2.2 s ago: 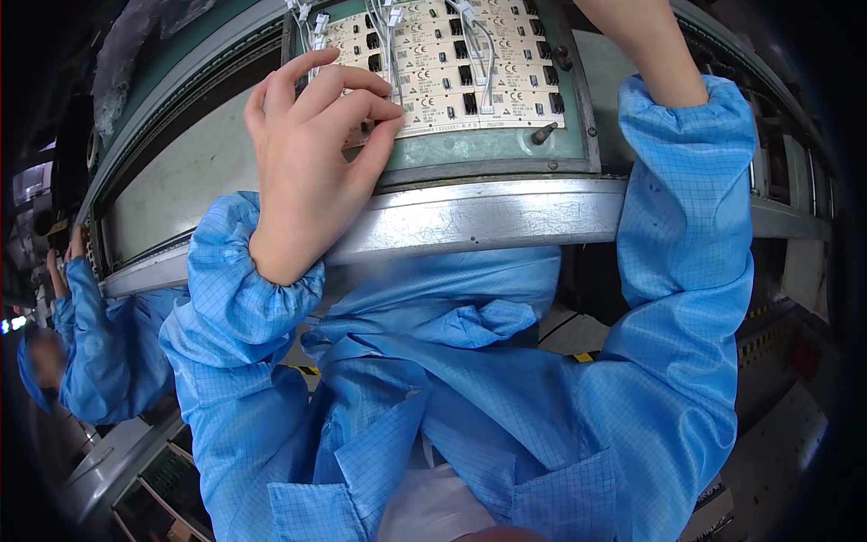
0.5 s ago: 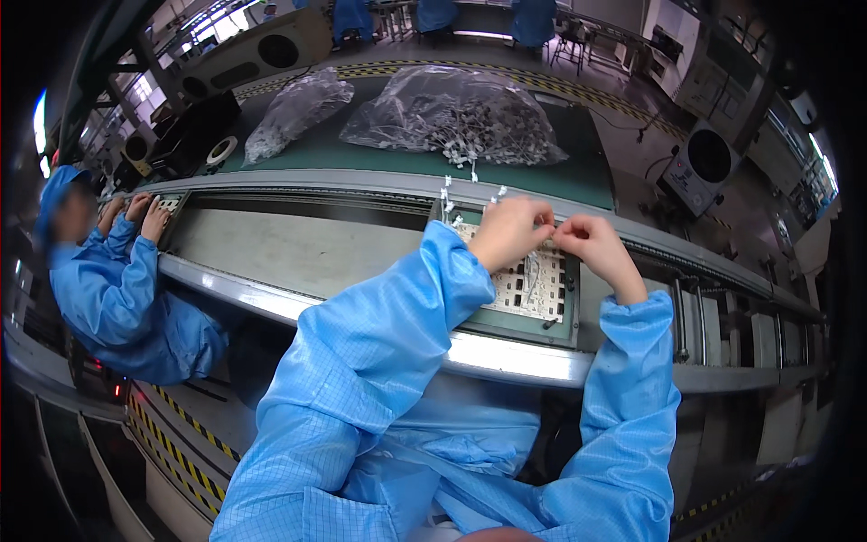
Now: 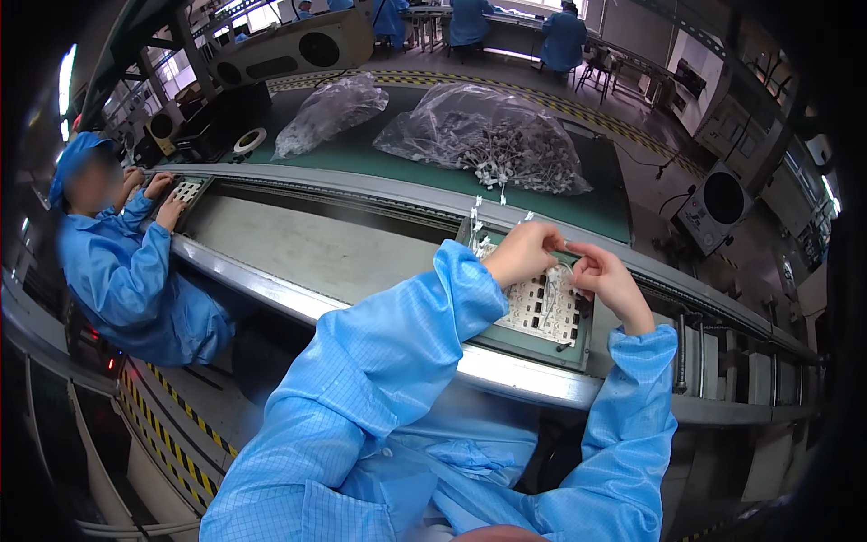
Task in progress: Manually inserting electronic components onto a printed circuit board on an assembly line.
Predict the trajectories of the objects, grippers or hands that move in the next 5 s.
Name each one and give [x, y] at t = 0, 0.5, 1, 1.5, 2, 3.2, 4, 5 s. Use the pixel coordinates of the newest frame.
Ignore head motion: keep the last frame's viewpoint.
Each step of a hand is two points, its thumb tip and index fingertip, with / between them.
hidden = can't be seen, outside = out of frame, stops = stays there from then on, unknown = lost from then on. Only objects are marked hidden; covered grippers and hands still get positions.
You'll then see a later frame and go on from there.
short wire with white connectors: [564, 257] [567, 277] [563, 294] stops
left hand: [556, 263]/[558, 248] [564, 249]/[567, 244] [528, 223]/[509, 214] [528, 227]/[530, 218] [525, 237]/[530, 235] [500, 234]/[507, 233] [500, 241]/[506, 236] [510, 250]/[509, 242]
right hand: [573, 280]/[563, 258] [577, 263]/[570, 256] [571, 262]/[568, 258] [587, 234]/[584, 217] [542, 251]/[544, 246] [575, 230]/[579, 229] [565, 233]/[571, 232] [592, 232]/[596, 230]

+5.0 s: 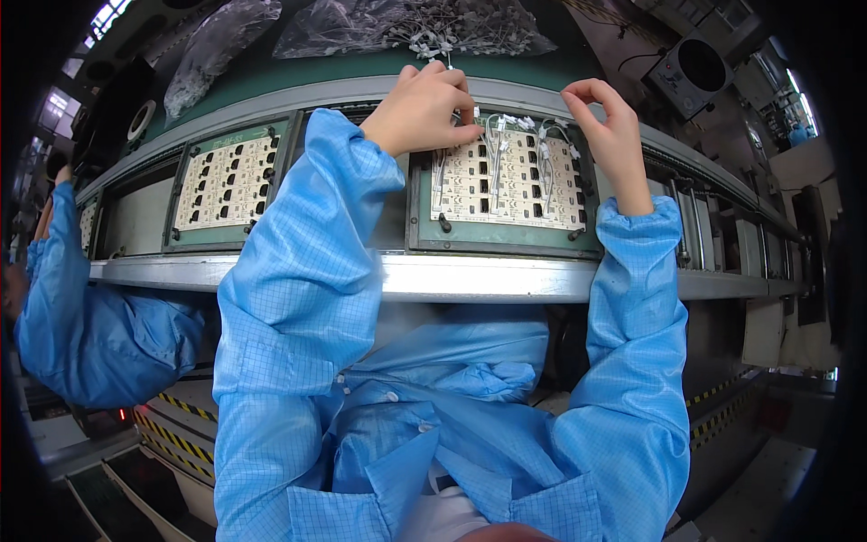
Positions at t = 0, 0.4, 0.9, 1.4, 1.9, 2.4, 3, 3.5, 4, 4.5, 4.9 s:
green carrier tray with circuit board panel: [504, 179] [504, 179] [504, 179] [504, 179] [687, 204] [753, 233] [758, 227] [767, 217] stops
green carrier tray with circuit board panel: [228, 184] [228, 184] [228, 184] [228, 184] [231, 176] [195, 202] [253, 220] [445, 179] stops
left hand: [467, 130]/[462, 121] [453, 127]/[456, 124] [433, 78]/[438, 66] [134, 214]/[133, 208] [172, 174]/[167, 173] [142, 229]/[143, 201] [165, 227]/[168, 209] [407, 60]/[414, 38] [413, 51]/[418, 41] [407, 15]/[411, 13] outside
right hand: [567, 96]/[569, 93] [559, 106]/[563, 103] [506, 126]/[511, 106] [399, 179]/[382, 128] [665, 213]/[683, 172] [756, 250]/[771, 242] [771, 228]/[779, 217] [537, 86]/[534, 75] [455, 37]/[447, 26] [415, 57]/[414, 45] outside

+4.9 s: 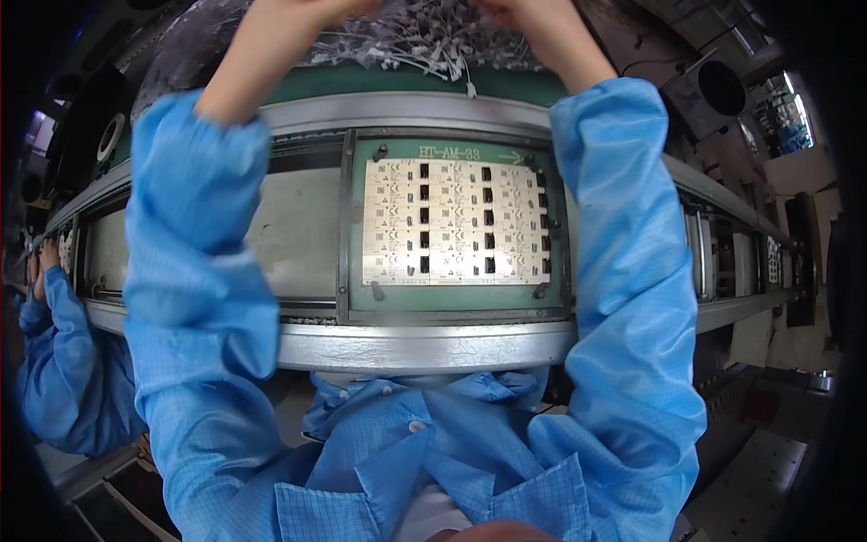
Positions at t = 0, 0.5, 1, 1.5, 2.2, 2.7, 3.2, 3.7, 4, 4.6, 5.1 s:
short wire with white connectors: hidden [384, 145] [368, 127] [419, 134] [371, 123] [398, 104] [384, 118] [386, 137] [393, 142] [396, 133] [395, 134]
short wire with white connectors: hidden hidden hidden hidden hidden hidden [570, 95] [575, 118] [579, 114] [563, 119] [512, 138]
left hand: outside [331, 138]/[346, 122] [348, 133]/[347, 123] [388, 154]/[385, 145] [338, 144]/[353, 125] [393, 146]/[383, 149] [370, 149]/[371, 140] [381, 152]/[380, 148] [380, 165]/[378, 161] [389, 185]/[381, 179] [443, 82]/[445, 75]
right hand: outside [458, 156]/[457, 145] [463, 166]/[463, 160] [491, 155]/[465, 144] [395, 14]/[400, 12] outside [624, 119]/[604, 98] [604, 129]/[589, 115] [619, 131]/[591, 112] [605, 144]/[592, 143] [531, 172]/[533, 164]

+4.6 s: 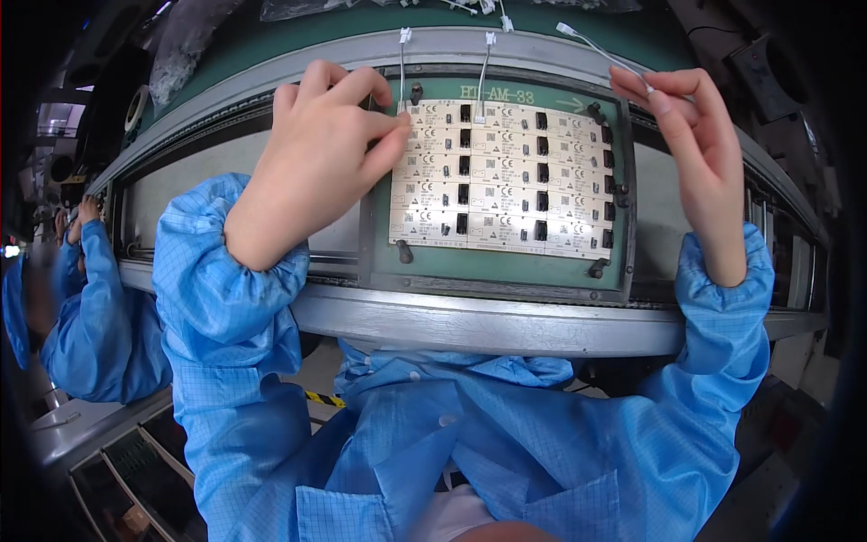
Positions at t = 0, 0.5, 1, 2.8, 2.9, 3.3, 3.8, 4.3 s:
short wire with white connectors: [606, 56] [547, 79] [540, 72] [545, 86] stops
short wire with white connectors: hidden hidden hidden [382, 90] [403, 95] [395, 98] stops
short wire with white connectors: hidden hidden hidden hidden [623, 50] [483, 77] [449, 101] [452, 101]
left hand: [398, 132]/[392, 126] [468, 20]/[470, 13] outside [393, 151]/[390, 146] [396, 168]/[393, 155] [414, 3]/outside outside outside
right hand: [660, 93]/[645, 90] [572, 121]/[575, 112] [569, 123]/[564, 117] [649, 26]/[627, 12] [629, 48]/[615, 37] [507, 113]/[510, 101] [504, 134]/[504, 128] [511, 136]/[510, 130]

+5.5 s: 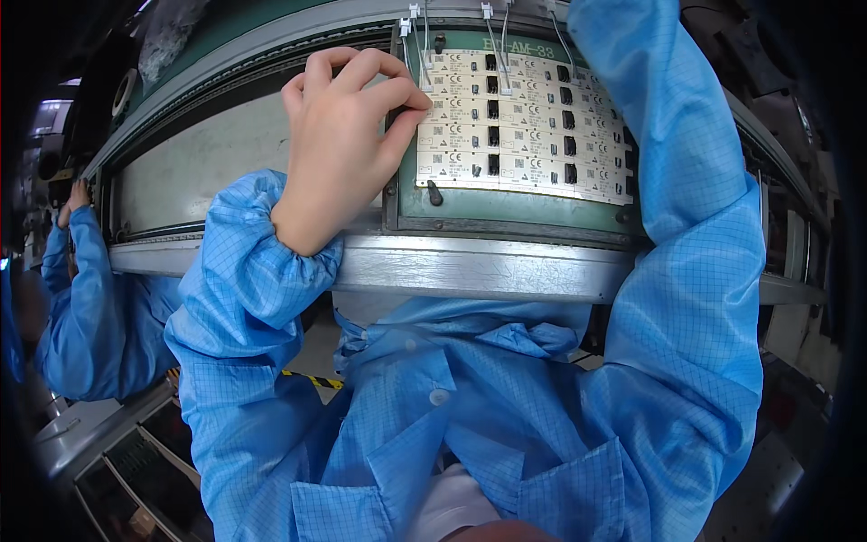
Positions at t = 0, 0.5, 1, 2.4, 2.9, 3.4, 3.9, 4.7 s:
short wire with white connectors: [406, 54] [402, 52] [425, 57] stops
short wire with white connectors: hidden hidden [572, 7] [584, 65] stops
short wire with white connectors: hidden hidden hidden hidden hidden hidden [599, 12] [598, 65]
left hand: [413, 112]/[413, 106] [410, 113]/[415, 108] outside [413, 138]/[422, 125] [408, 137]/[410, 130] [419, 138]/[420, 134] [413, 138]/[425, 134] outside

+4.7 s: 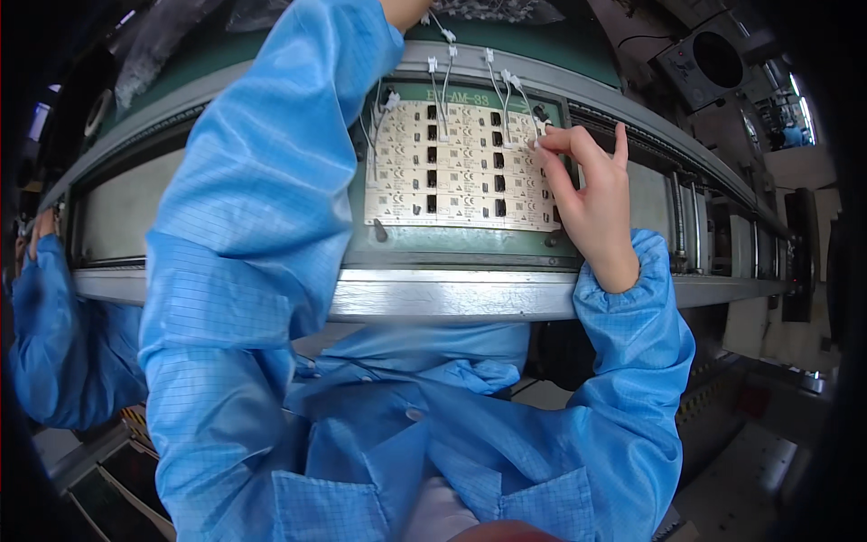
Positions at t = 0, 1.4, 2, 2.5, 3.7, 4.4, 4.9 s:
short wire with white connectors: [528, 111] [526, 130] [530, 152] [539, 142] stops
short wire with white connectors: hidden [452, 97] [464, 95] [454, 90] [464, 114] [466, 129] [466, 129]
short wire with white connectors: hidden hidden hidden hidden hidden [595, 157] [595, 135]
left hand: outside [444, 143]/[460, 137] [451, 149]/[462, 139] [447, 151]/[450, 146] [432, 160]/[432, 155] [416, 2]/outside outside
right hand: [546, 153]/[546, 151] [554, 182]/[530, 161] [550, 146]/[537, 135] [445, 1]/outside [579, 98]/[557, 85] [606, 142]/[584, 134] [586, 160]/[587, 145]

